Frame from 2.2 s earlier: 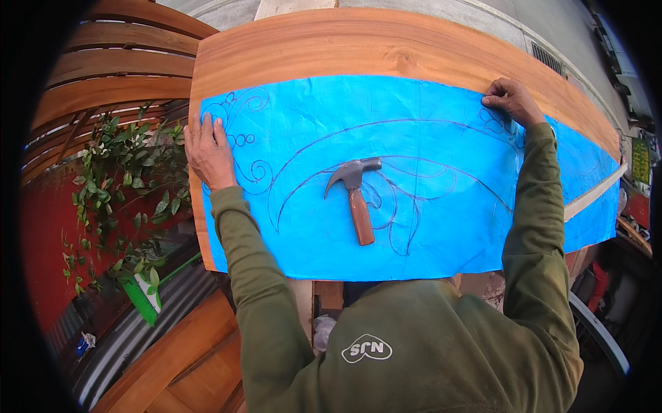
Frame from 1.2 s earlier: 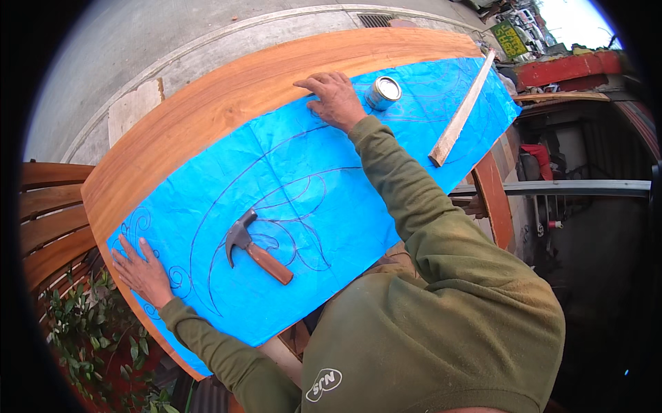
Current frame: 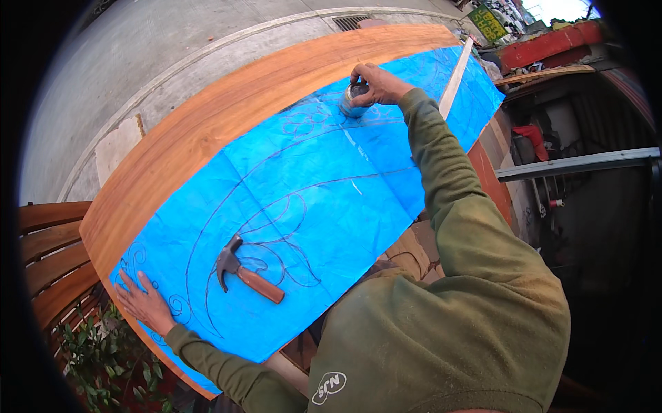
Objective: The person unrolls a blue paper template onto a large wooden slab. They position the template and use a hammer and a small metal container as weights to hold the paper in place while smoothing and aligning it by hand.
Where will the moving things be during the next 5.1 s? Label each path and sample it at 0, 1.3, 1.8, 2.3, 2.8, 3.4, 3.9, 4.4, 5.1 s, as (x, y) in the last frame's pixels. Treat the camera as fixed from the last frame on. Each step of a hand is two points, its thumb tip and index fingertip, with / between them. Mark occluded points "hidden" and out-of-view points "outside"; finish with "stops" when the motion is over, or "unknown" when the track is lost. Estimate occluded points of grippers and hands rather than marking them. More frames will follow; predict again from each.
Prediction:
round silver tin lid: (359, 91) (350, 157) stops
small nail: hidden hidden (266, 124) (134, 268) (135, 277) (130, 300) (126, 296) (131, 286) (116, 276)
left hand: (138, 273)/(119, 271) (139, 274)/(119, 271) (145, 265)/(120, 267) (136, 279)/(130, 274) (138, 276)/(138, 279) (130, 295)/(134, 303) (127, 293)/(124, 293) (132, 288)/(131, 290) (118, 278)/(118, 280)
right hand: (351, 104)/(353, 81) (363, 96)/(365, 93) (275, 126)/(275, 124) (129, 267)/(133, 262) (131, 267)/(131, 262) (138, 275)/(130, 263) (137, 275)/(130, 263) (137, 274)/(130, 262) (140, 275)/(124, 265)

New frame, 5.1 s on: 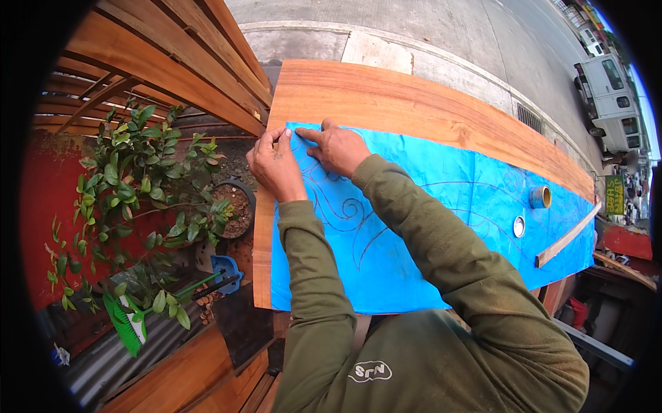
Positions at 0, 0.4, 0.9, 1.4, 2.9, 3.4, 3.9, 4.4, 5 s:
claw hammer with brown handle: (440, 231) (440, 231) (440, 231) (440, 231) (316, 114) (349, 131) (430, 258) stops
small nail: (287, 130) (287, 124) (289, 123) (291, 123) (299, 125) (299, 125) hidden hidden hidden
left hand: (288, 134)/(284, 134) (283, 123)/(278, 124) (286, 124)/(282, 125) (289, 124)/(282, 124) (298, 128)/(290, 128) (297, 127)/(289, 127) (276, 122)/(268, 121) (260, 119)/(253, 115) (343, 247)/(321, 228)
right hand: (307, 153)/(298, 131) (309, 156)/(298, 132) (306, 156)/(297, 133) (417, 154)/(419, 138) (311, 131)/(320, 124) (347, 151)/(355, 141) (425, 273)/(430, 255) (543, 196)/(543, 194) (544, 187)/(546, 186)

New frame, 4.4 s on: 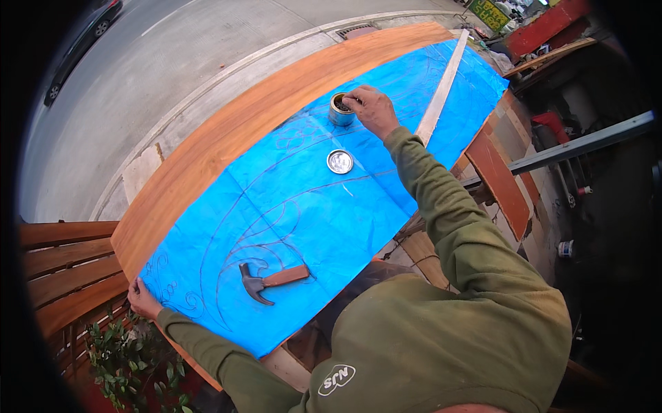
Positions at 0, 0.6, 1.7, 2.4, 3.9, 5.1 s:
blue paper template: (290, 196) (290, 196) (290, 196) (290, 196) (284, 216) (281, 223)
left hand: (137, 278)/(134, 279) (220, 319)/(201, 318) (234, 365)/(221, 375) (266, 356)/(252, 354) (263, 352)/(255, 353) (267, 353)/(260, 352)
right hand: (343, 105)/(345, 102) (355, 90)/(358, 86) (256, 338)/(251, 335) (250, 334)/(246, 329) (273, 343)/(265, 341) (292, 339)/(276, 342)

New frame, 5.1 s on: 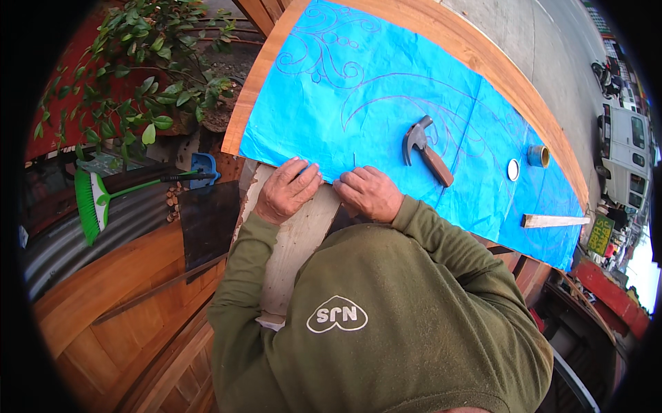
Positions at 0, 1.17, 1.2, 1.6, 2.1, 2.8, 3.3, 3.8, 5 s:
small nail: (354, 159) hidden hidden hidden hidden hidden hidden hidden (260, 166)
left hand: (315, 182)/(318, 175) (277, 161)/(269, 156) (276, 158)/(269, 153) (316, 108)/(307, 83) (298, 135)/(280, 112) (275, 157)/(255, 140) (286, 161)/(284, 144) (287, 157)/(283, 146) (261, 170)/(254, 174)
right hand: (348, 201)/(338, 186) (325, 179)/(310, 163) (325, 178)/(309, 163) (334, 190)/(325, 173) (323, 150)/(321, 142) (292, 151)/(282, 136) (364, 145)/(343, 141) (353, 152)/(335, 134) (283, 151)/(268, 146)

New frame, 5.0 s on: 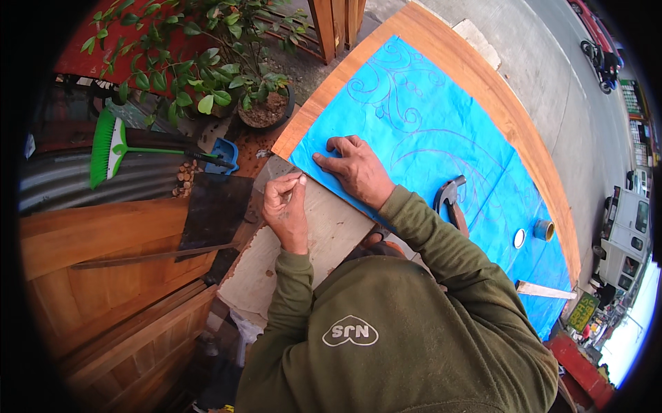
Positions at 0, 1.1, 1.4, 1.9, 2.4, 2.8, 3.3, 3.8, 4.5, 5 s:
claw hammer with brown handle: (453, 206) (453, 206) (453, 205) (456, 207) (456, 207) (450, 206) (378, 176) (348, 175) (477, 244) (487, 264)
small nail: (303, 177) (312, 146) (315, 147) (311, 153) (315, 158) (315, 159) (319, 160) (314, 158) hidden hidden
left hand: (302, 180)/(294, 182) (311, 147)/(309, 145) (314, 148)/(311, 146) (311, 153)/(307, 152) (314, 157)/(310, 155) (314, 161)/(312, 158) (318, 162)/(315, 158) (313, 163)/(311, 158) (288, 161)/(274, 145) (283, 143)/(261, 125)
right hand: (329, 169)/(317, 160) (338, 183)/(329, 163) (436, 208)/(446, 191) (356, 202)/(337, 180) (402, 205)/(409, 182) (445, 220)/(458, 195) (374, 196)/(378, 174) (345, 191)/(342, 170) (469, 256)/(482, 241) (477, 279)/(489, 269)

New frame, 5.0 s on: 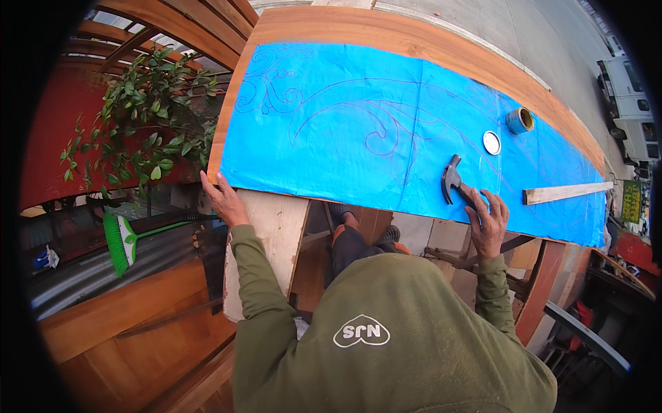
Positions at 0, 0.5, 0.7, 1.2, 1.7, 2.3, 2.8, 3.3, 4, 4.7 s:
left hand: (218, 174)/(201, 170) (206, 167)/(193, 164) (207, 169)/(188, 165) (388, 198)/(388, 174) (382, 196)/(383, 172) (380, 196)/(382, 174) (373, 231)/(373, 211) (380, 249)/(381, 231) (398, 189)/(398, 166) (397, 192)/(393, 170)
right hand: (469, 210)/(474, 193) (456, 257)/(470, 239) (466, 237)/(486, 215) (476, 238)/(496, 218) (481, 221)/(498, 204) (526, 262)/(515, 227) (461, 252)/(452, 252) (489, 255)/(477, 254) (563, 221)/(550, 201) (540, 228)/(528, 225)

